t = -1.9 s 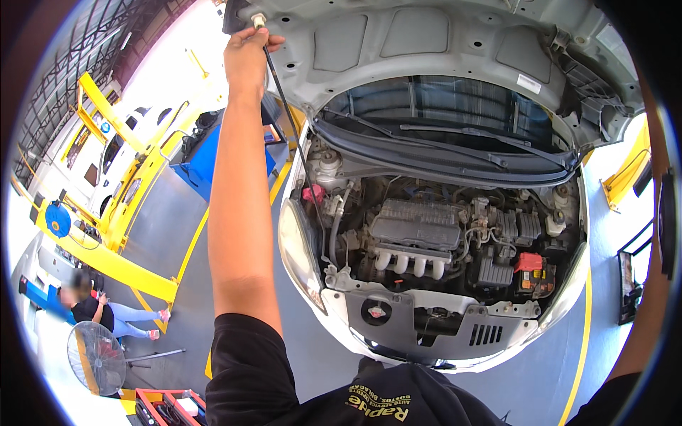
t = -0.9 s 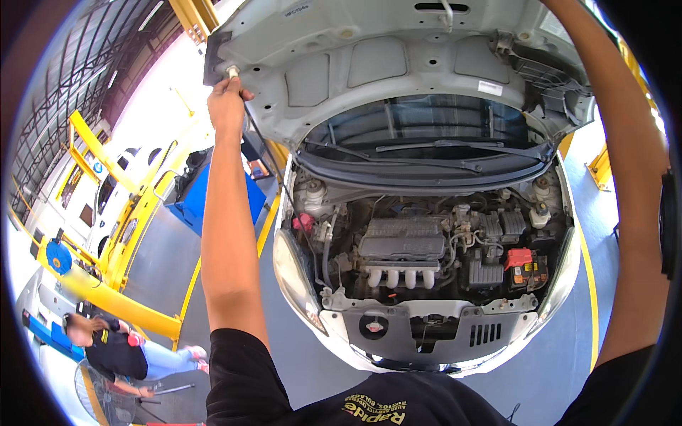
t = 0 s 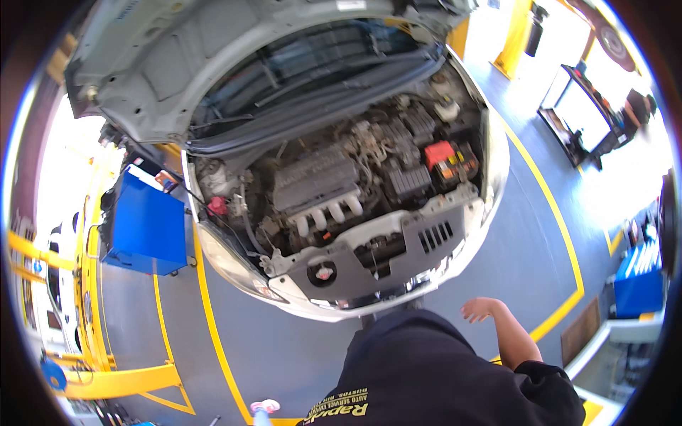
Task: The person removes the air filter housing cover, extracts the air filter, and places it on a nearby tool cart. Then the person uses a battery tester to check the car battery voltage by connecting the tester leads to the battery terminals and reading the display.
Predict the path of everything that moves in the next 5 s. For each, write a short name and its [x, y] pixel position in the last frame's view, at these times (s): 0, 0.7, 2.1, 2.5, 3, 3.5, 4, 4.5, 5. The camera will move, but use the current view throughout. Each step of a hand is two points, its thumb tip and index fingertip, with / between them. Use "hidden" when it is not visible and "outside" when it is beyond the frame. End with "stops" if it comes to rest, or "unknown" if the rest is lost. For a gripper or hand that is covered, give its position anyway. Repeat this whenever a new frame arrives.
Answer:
left hand: [338, 370]/[350, 379] [348, 336]/[348, 342] [400, 210]/[388, 220] [394, 216]/[388, 227] [392, 215]/[388, 227] [395, 213]/[392, 223] [399, 209]/[396, 215] [398, 211]/[394, 217] [398, 214]/[394, 218]
right hand: [464, 320]/[461, 315] [463, 360]/[462, 361] [428, 213]/[430, 216] [426, 210]/[426, 213] [423, 216]/[420, 218] [425, 211]/[423, 213] [421, 201]/[426, 205] [422, 202]/[421, 209] [422, 199]/[420, 207]

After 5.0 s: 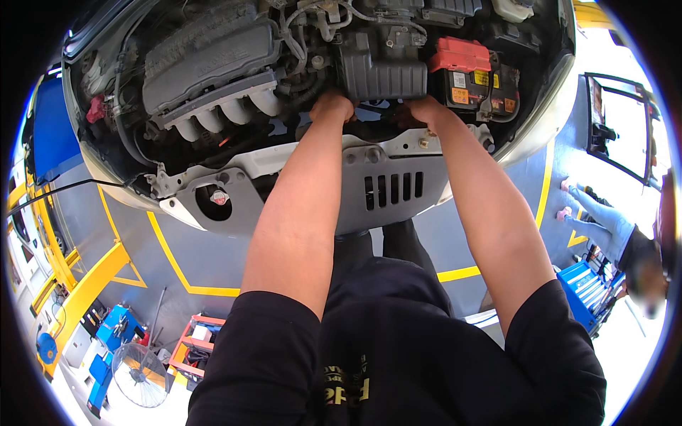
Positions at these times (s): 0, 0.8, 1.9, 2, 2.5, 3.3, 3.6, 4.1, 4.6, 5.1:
left hand: [355, 106]/[347, 107] [350, 104]/[341, 110] [356, 113]/[350, 114] [352, 118]/[345, 116] [336, 65]/[327, 72] [338, 40]/[321, 62] [330, 42]/[326, 61] [350, 65]/[329, 76] [364, 89]/[339, 88] [362, 85]/[345, 87]
right hand: [400, 99]/[393, 107] [400, 105]/[394, 112] [409, 109]/[414, 118] [409, 107]/[414, 118] [421, 99]/[424, 95] [415, 47]/[425, 38] [424, 45]/[429, 39] [423, 47]/[428, 38] [429, 52]/[436, 39] [402, 103]/[426, 86]

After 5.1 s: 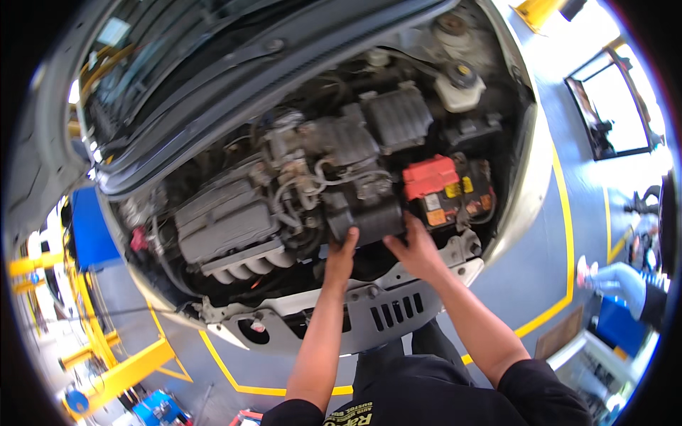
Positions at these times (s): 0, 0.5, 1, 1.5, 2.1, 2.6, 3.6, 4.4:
black plastic air filter housing cover: [364, 213] [363, 218] [362, 225] [358, 231] [344, 255] [351, 254] [350, 247] [347, 246]
left hand: [354, 229]/[345, 225] [341, 229]/[336, 231] [325, 239]/[330, 239] [298, 238]/[311, 237] [288, 244]/[313, 257] [292, 259]/[315, 259] [286, 251]/[314, 255] [278, 253]/[316, 257]
right hand: [389, 238]/[409, 210] [378, 249]/[406, 215] [382, 252]/[407, 216] [374, 274]/[395, 230] [407, 245]/[403, 231] [380, 228]/[384, 224] [382, 228]/[388, 205] [378, 219]/[388, 208]

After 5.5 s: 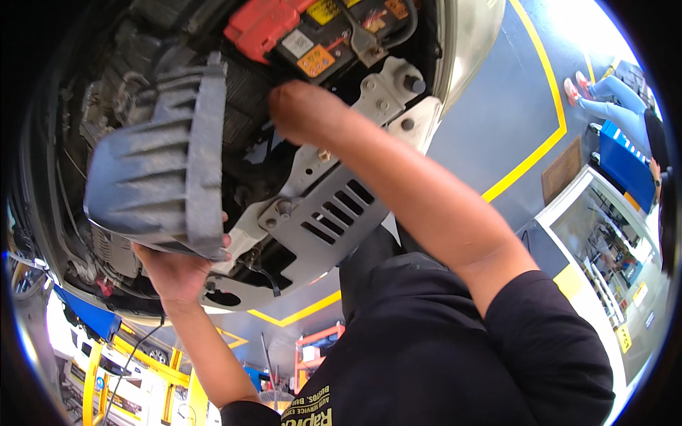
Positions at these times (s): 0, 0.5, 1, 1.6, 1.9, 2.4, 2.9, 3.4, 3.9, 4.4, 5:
black plastic air filter housing cover: [160, 170] [152, 159] [160, 163] [155, 155] [181, 158] [207, 150] [202, 148] [184, 145] [169, 145] [163, 146] [230, 150]
square pleated air filter: [247, 98] [237, 96] [246, 96] [241, 98] hidden hidden hidden [250, 139] [248, 135] [265, 149] [470, 146]
left hand: [132, 229]/[192, 196] [125, 220]/[190, 187] [125, 221]/[187, 183] [122, 218]/[185, 185] [129, 221]/[185, 183] [134, 218]/[199, 177] [125, 213]/[204, 178] [126, 212]/[198, 178] [124, 215]/[191, 182] [123, 214]/[187, 182] [169, 215]/[205, 185]
right hand: [284, 125]/[281, 121] [239, 130]/[242, 133] [242, 122]/[238, 120] [229, 139]/[229, 134] [242, 102]/[244, 83] [227, 118]/[229, 111] [236, 136]/[243, 122] [255, 109]/[262, 91] [265, 116]/[267, 92] [286, 139]/[308, 104] [542, 160]/[522, 119]

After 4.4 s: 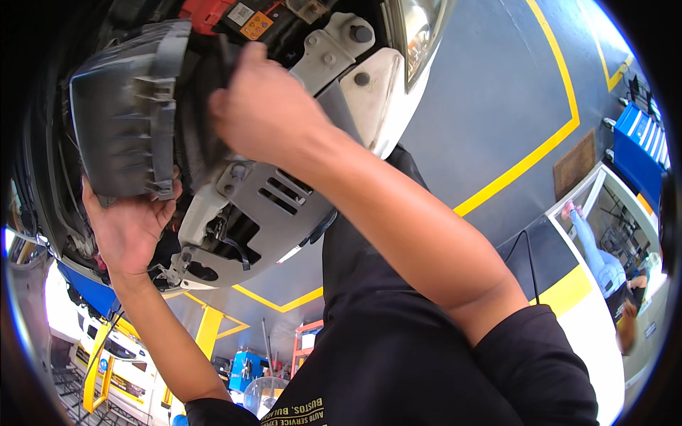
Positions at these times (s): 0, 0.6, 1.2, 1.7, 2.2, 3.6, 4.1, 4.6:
black plastic air filter housing cover: [128, 117] [191, 120] [201, 98] [197, 102] [185, 111] stops
square pleated air filter: [208, 112] [426, 89] [404, 127] [363, 122] [305, 137] [335, 77] [615, 131] [632, 204]
left hand: [93, 175]/[150, 149] [133, 178]/[174, 154] [168, 149]/[182, 137] [178, 141]/[189, 138] [189, 198]/[196, 170] [379, 306]/[380, 300] [371, 247]/[367, 237] [538, 130]/[522, 128]
right hand: [230, 102]/[258, 69] [520, 97]/[496, 60] [488, 121]/[465, 74] [475, 145]/[468, 59] [414, 184]/[393, 218] [401, 78]/[390, 77] [620, 154]/[613, 145] [626, 220]/[624, 213]

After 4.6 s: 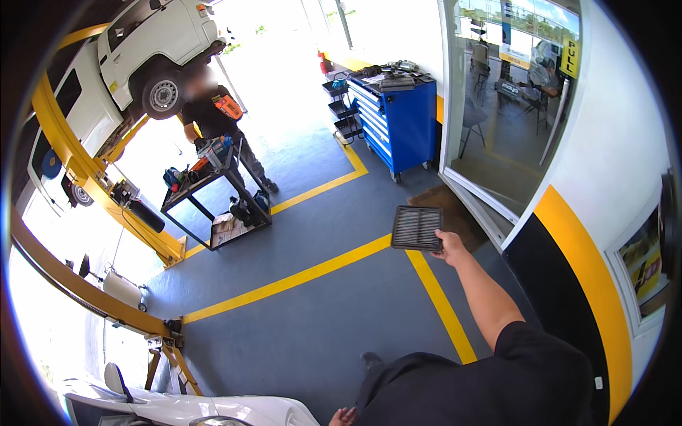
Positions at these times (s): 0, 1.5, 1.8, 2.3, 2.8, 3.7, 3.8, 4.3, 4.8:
square pleated air filter: [417, 228] outside outside hidden hidden hidden hidden hidden hidden
left hand: [339, 404]/[346, 404] [517, 375]/[516, 370] [520, 424]/[518, 420] outside unknown
right hand: [436, 232]/[432, 236] [367, 423]/[374, 422] outside unknown

